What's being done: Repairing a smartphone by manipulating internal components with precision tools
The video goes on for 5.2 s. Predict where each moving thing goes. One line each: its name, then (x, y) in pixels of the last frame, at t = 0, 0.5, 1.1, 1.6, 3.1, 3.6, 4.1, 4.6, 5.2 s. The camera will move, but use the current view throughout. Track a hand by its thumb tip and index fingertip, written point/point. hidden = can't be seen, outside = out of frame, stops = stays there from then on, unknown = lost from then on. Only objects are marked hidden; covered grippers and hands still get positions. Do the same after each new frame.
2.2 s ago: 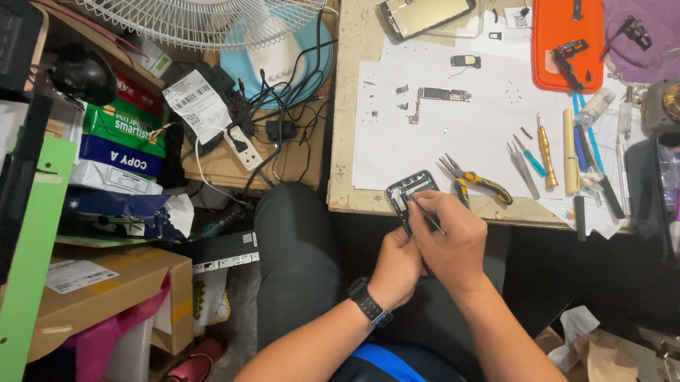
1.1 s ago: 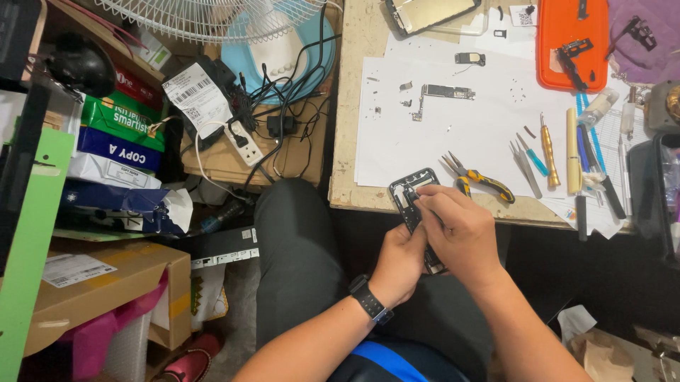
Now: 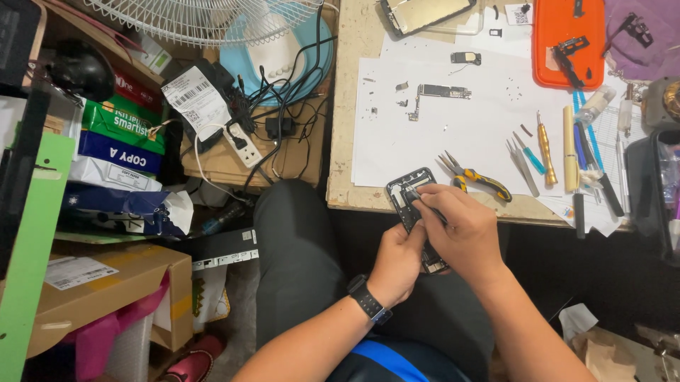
thin metal tweezers: (432, 210) (431, 210) (432, 209) (433, 208) (531, 160) (528, 147) (432, 202) stops
right hand: (418, 200)/(422, 205) (416, 198)/(420, 204) (417, 199)/(420, 205) (419, 199)/(421, 206) (531, 164)/(530, 161) (526, 155)/(531, 154) (434, 198)/(428, 192) (430, 192)/(423, 192) (430, 192)/(423, 191)

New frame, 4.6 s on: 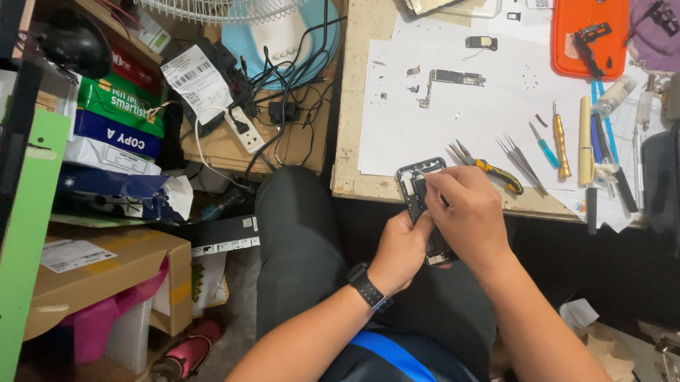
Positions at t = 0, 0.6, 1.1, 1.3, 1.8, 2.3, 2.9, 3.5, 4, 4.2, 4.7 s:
right hand: (437, 184)/(430, 184) (437, 184)/(430, 183) (434, 180)/(428, 180) (435, 180)/(428, 180) (437, 177)/(431, 174) (435, 174)/(431, 173) (437, 176)/(432, 174) (440, 172)/(441, 173) (437, 175)/(434, 174) (437, 175)/(433, 174) (445, 177)/(442, 174)

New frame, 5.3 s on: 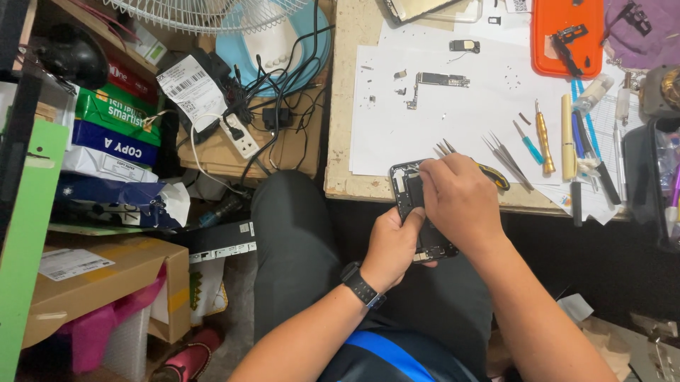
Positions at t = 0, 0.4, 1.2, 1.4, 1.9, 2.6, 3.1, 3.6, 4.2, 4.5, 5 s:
opened black smartphone housing with battery: (423, 209) (423, 210) (410, 217) (407, 217) (405, 217) (405, 218) (406, 217) (406, 217) (403, 217) stops
thin metal tweezers: hidden hidden (452, 173) (456, 171) (446, 169) (429, 168) (429, 167) (432, 162) (452, 190) (449, 188) (445, 187)
left hand: (421, 211)/(431, 220) (423, 212)/(431, 220) (411, 213)/(415, 225) (406, 212)/(410, 226) (403, 216)/(406, 227) (404, 217)/(410, 228) (405, 216)/(410, 227) (403, 216)/(409, 227) (405, 214)/(407, 225) (399, 215)/(399, 225) (398, 219)/(397, 229)
right hand: (428, 172)/(427, 170) (429, 166)/(426, 169) (463, 174)/(450, 154) (446, 179)/(445, 155) (430, 169)/(433, 159) (423, 168)/(419, 165) (422, 167)/(417, 164) (425, 167)/(419, 164) (433, 180)/(437, 178) (428, 181)/(435, 181) (423, 182)/(433, 182)

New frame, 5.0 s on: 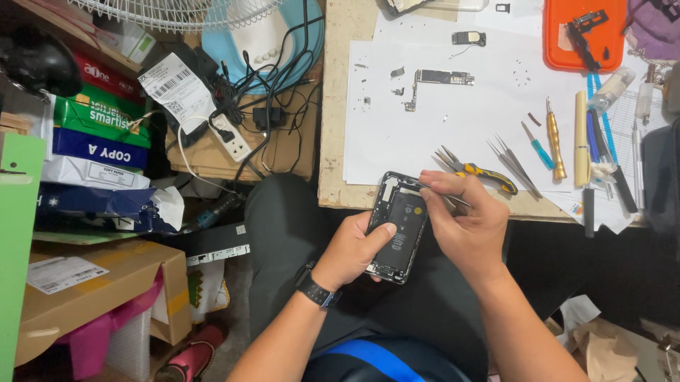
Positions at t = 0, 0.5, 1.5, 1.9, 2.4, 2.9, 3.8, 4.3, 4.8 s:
thin metal tweezers: (445, 196) (443, 194) (443, 188) (444, 185) (445, 184) (451, 180) (449, 177) (439, 175) (438, 175)
right hand: (422, 190)/(432, 191) (418, 191)/(430, 189) (416, 185)/(424, 180) (422, 184)/(424, 177) (422, 185)/(426, 181) (440, 192)/(464, 154) (423, 178)/(437, 170) (420, 174)/(429, 172) (418, 175)/(426, 171)

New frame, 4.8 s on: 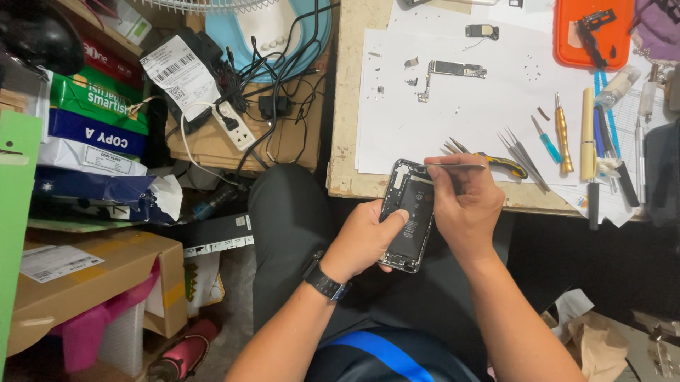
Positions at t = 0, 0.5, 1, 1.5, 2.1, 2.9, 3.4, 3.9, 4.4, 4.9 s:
thin metal tweezers: (454, 166) (456, 166) (454, 164) (455, 164) (452, 164) (450, 190) (447, 199) (446, 197) (445, 196) (499, 165)
right hand: (433, 165)/(441, 162) (435, 166)/(444, 162) (433, 164)/(441, 161) (437, 164)/(444, 161) (435, 164)/(440, 161) (430, 176)/(440, 182) (424, 184)/(429, 188) (425, 183)/(428, 187) (427, 183)/(429, 187) (474, 159)/(490, 164)

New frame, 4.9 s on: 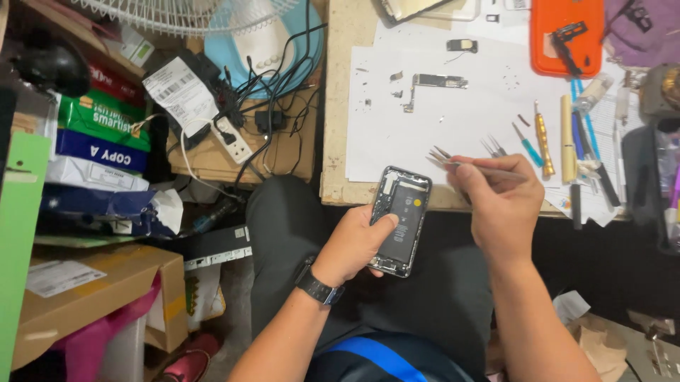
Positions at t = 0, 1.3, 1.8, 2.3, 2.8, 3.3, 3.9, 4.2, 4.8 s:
opened black smartphone housing with battery: (398, 222) (398, 222) (400, 220) (400, 220) (399, 220) (399, 220) (399, 220) (400, 219) (412, 222)
thin metal tweezers: (483, 169) (558, 154) (444, 208) (434, 209) (433, 209) (435, 207) (435, 207) (434, 201) (434, 198)
left hand: (399, 218)/(399, 231) (401, 219)/(400, 230) (400, 216)/(400, 229) (399, 220)/(402, 232) (399, 219)/(402, 232) (398, 220)/(401, 233) (398, 218)/(400, 232) (399, 218)/(401, 231) (411, 222)/(417, 236)
right hand: (460, 165)/(476, 168) (537, 148)/(551, 147) (421, 194)/(431, 195) (416, 188)/(421, 192) (414, 187)/(417, 191) (417, 185)/(419, 192) (418, 183)/(420, 191) stops

